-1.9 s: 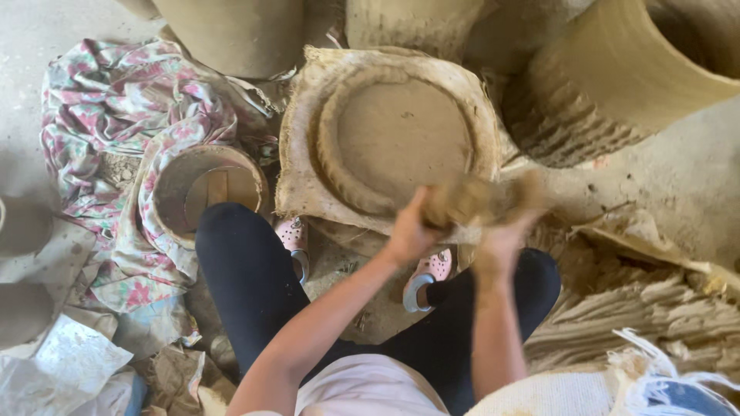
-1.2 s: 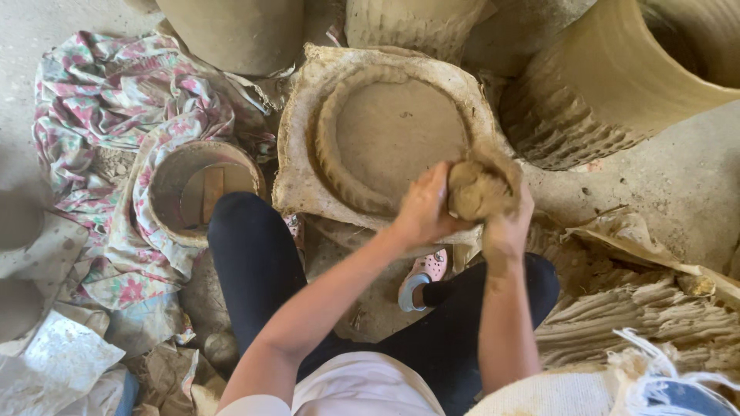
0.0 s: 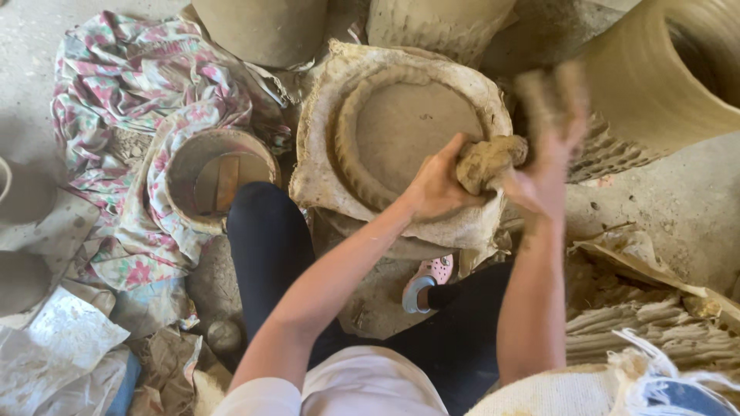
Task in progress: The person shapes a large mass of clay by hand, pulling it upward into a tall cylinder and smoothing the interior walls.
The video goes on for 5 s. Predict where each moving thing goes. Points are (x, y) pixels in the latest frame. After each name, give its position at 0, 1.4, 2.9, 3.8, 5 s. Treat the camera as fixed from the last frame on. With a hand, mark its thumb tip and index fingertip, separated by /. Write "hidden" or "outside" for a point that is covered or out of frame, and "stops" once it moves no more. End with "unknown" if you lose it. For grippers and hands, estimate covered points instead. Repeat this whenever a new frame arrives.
lump of clay / clay coil: (489, 162) (499, 119) (499, 112) (536, 91) (527, 67)
left hand: (491, 201)/(485, 139) (442, 98)/(472, 121) (459, 58)/(513, 91) (446, 21)/(507, 30) (459, 54)/(466, 113)
right hand: (537, 151)/(538, 101) (567, 65)/(535, 92) (599, 14)/(542, 69) outside outside/(578, 53)

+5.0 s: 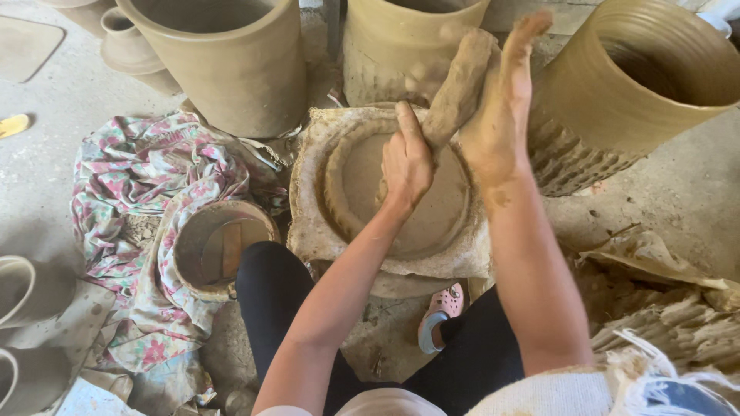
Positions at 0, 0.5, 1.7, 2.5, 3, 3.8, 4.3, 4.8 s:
lump of clay / clay coil: (453, 102) (450, 93) (491, 103) (487, 86) (495, 120) (490, 109) (496, 96) (492, 108)
left hand: (403, 104)/(428, 149) (405, 112)/(452, 141) (389, 122)/(420, 130) (432, 126)/(471, 146) (439, 150)/(476, 187) (420, 141)/(468, 176) (423, 151)/(463, 185) (448, 126)/(486, 158)
right hand: (526, 22)/(478, 83) outside/(500, 39) outside/(511, 35) outside/(534, 23) outside/(586, 15) outside/(582, 18) outside/(594, 18) outside/(594, 24)

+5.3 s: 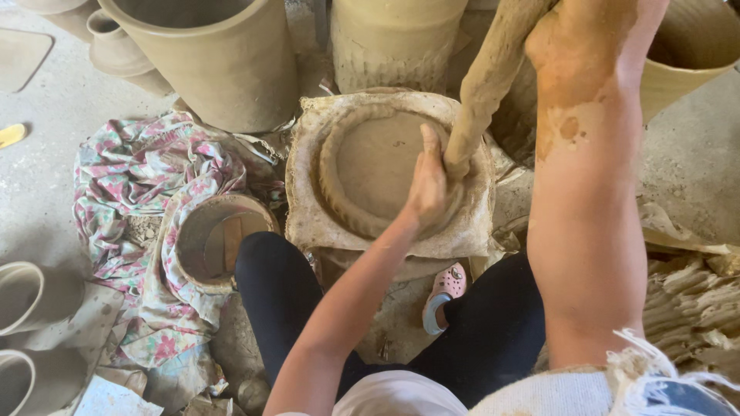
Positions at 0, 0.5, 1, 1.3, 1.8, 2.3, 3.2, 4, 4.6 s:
lump of clay / clay coil: (489, 81) (505, 110) (492, 167) (484, 170) (467, 187) (455, 189) (446, 193) (426, 199) (422, 204)
left hand: (425, 127)/(476, 154) (429, 176)/(464, 186) (397, 234)/(394, 207) (385, 220)/(385, 218) (368, 234)/(375, 223) (367, 226)/(375, 218) (364, 227)/(367, 227) (367, 219)/(369, 222) (367, 221)/(367, 223)
right hand: outside outside/(616, 18) (602, 95)/(552, 111) (563, 108)/(528, 126) (538, 123)/(504, 142) (514, 132)/(483, 151) (513, 136)/(483, 154) (488, 145)/(462, 165) (469, 159)/(452, 167)

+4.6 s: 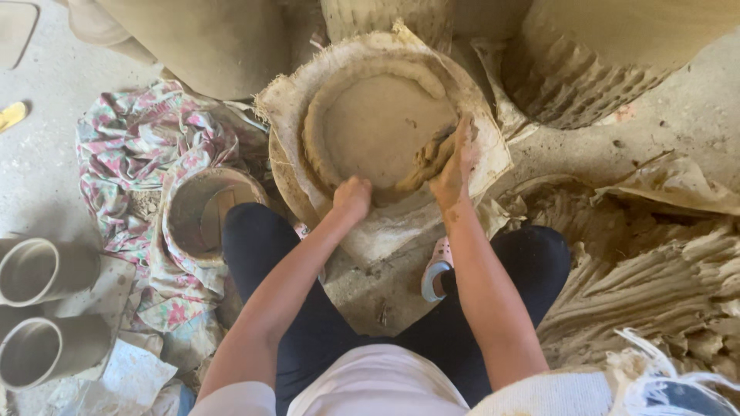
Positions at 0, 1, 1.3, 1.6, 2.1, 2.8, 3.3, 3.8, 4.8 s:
lump of clay / clay coil: (423, 169) (425, 176) (422, 178) (418, 183) (418, 189) (408, 193) (401, 194) (395, 193) hidden
left hand: (369, 187)/(370, 189) (375, 191)/(378, 192) (369, 193)/(371, 190) (367, 192)/(372, 189) (367, 193)/(368, 191) (368, 192)/(370, 193) (369, 196)/(371, 196) (378, 188)/(378, 191) (378, 198)/(387, 194)
right hand: (470, 118)/(451, 128) (432, 161)/(436, 145) (429, 171)/(430, 151) (432, 181)/(432, 161) (424, 189)/(426, 169) (417, 190)/(421, 175) (426, 188)/(417, 174) (418, 194)/(403, 182) (631, 273)/(647, 256)

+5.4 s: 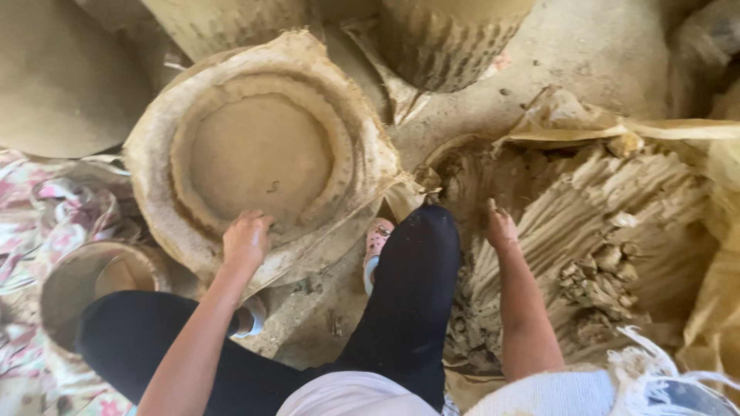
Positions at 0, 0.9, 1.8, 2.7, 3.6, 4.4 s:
small piece of clay: hidden hidden hidden (488, 216) (298, 204) hidden
left hand: (271, 238)/(274, 224) (258, 214)/(261, 215) (257, 219)/(267, 205) (253, 249)/(257, 223) (255, 220)/(264, 216) (259, 231)/(268, 213)
right hand: (490, 220)/(489, 192) (299, 218)/(294, 202) (292, 226)/(276, 217) (472, 251)/(479, 216) (299, 208)/(294, 194) (325, 187)/(323, 162)

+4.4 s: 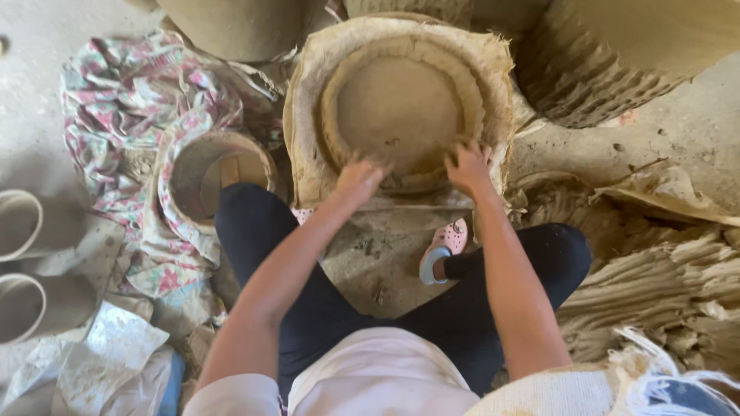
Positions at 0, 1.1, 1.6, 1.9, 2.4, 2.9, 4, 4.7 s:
left hand: (374, 178)/(388, 166) (384, 156)/(371, 118) (349, 128)/(332, 91) (349, 131)/(333, 96) (355, 144)/(332, 113) (351, 102)/(323, 76) (346, 106)/(318, 79) (349, 123)/(319, 102)
right hand: (446, 165)/(453, 142) (431, 191)/(416, 160) (405, 194)/(398, 177) (404, 189)/(383, 169) (406, 184)/(379, 164) (413, 190)/(381, 168) (402, 195)/(378, 161) (396, 188)/(389, 150)

